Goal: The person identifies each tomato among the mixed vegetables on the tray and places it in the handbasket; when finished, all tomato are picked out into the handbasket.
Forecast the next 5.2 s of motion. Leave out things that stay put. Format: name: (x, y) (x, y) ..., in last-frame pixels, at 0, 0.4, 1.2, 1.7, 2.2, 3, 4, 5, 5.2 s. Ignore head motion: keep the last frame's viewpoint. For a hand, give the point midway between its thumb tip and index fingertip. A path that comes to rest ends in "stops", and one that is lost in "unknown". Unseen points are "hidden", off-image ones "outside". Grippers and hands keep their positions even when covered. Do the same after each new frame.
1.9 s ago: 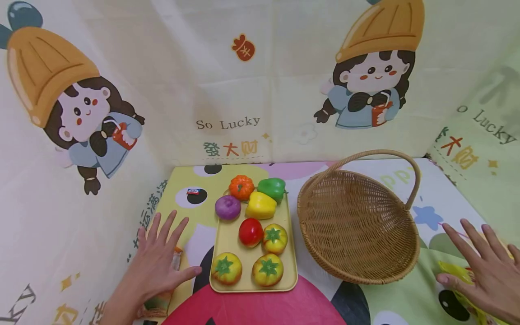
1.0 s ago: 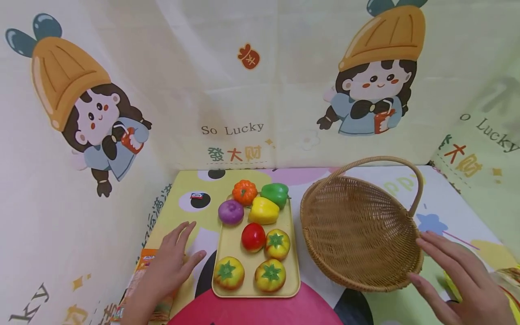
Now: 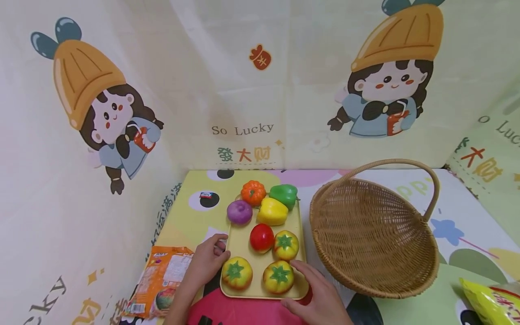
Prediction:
yellow-red tomato with green stem: (278, 277) (278, 277) (278, 278) (279, 277) (300, 263) (355, 227) (337, 219) (341, 224) (341, 224)
right hand: (285, 284) (280, 280) (278, 279) (280, 278) (303, 268) (360, 225) (338, 218) (344, 223) (343, 223)

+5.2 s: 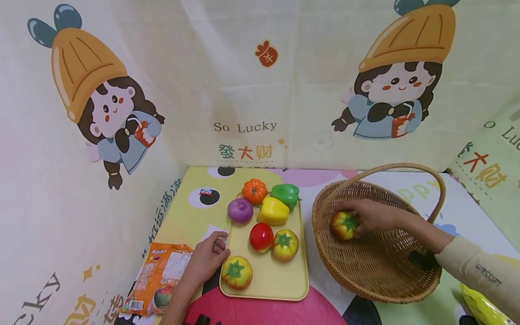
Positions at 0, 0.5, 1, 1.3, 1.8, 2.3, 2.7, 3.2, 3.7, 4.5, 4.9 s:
yellow-red tomato with green stem: (285, 245) (285, 245) (285, 245) (285, 245) (285, 245) (285, 245) (283, 244) (283, 245) (282, 247) (306, 246) (330, 233)
right hand: (345, 224) (347, 226) (348, 228) (348, 219) (331, 249) (274, 247) (282, 243) (282, 244) (278, 248) (299, 250) (325, 236)

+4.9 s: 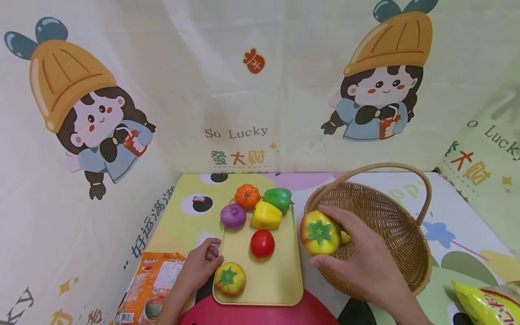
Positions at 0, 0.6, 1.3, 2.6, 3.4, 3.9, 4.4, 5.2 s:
yellow-red tomato with green stem: (320, 234) (360, 209) (367, 208) (364, 224) (364, 229) stops
right hand: (315, 237) (356, 210) (364, 207) (364, 228) (362, 228) (351, 216) (269, 261) (262, 245)

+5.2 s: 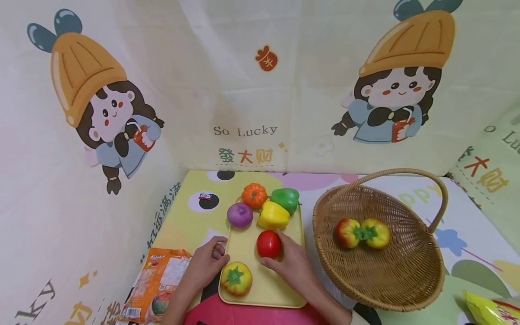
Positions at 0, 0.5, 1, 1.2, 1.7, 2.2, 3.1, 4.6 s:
red tomato: (269, 245) (269, 245) (273, 248) (282, 251) (327, 254) (349, 244) (345, 251) (348, 265)
right hand: (269, 246) (269, 247) (273, 248) (281, 252) (327, 256) (350, 247) (346, 252) (346, 263)

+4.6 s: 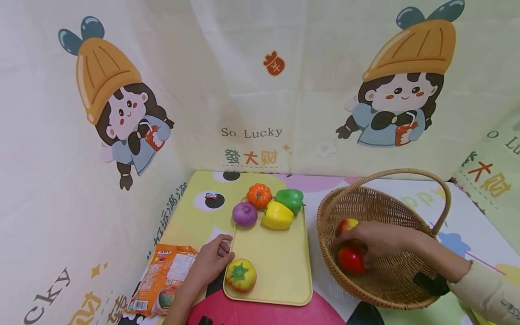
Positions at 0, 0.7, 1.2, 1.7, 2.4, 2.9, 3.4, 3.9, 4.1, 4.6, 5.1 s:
red tomato: (351, 259) (354, 260) (343, 235) stops
yellow-red tomato with green stem: (241, 275) (241, 275) (241, 275) (241, 275) (241, 275) (241, 273) (243, 276) (284, 248) (303, 234) (326, 224) (353, 217)
right hand: (349, 261) (349, 259) (346, 256) (268, 279) (242, 276) (236, 279) (239, 279) (284, 252) (303, 238) (328, 226) (353, 219)

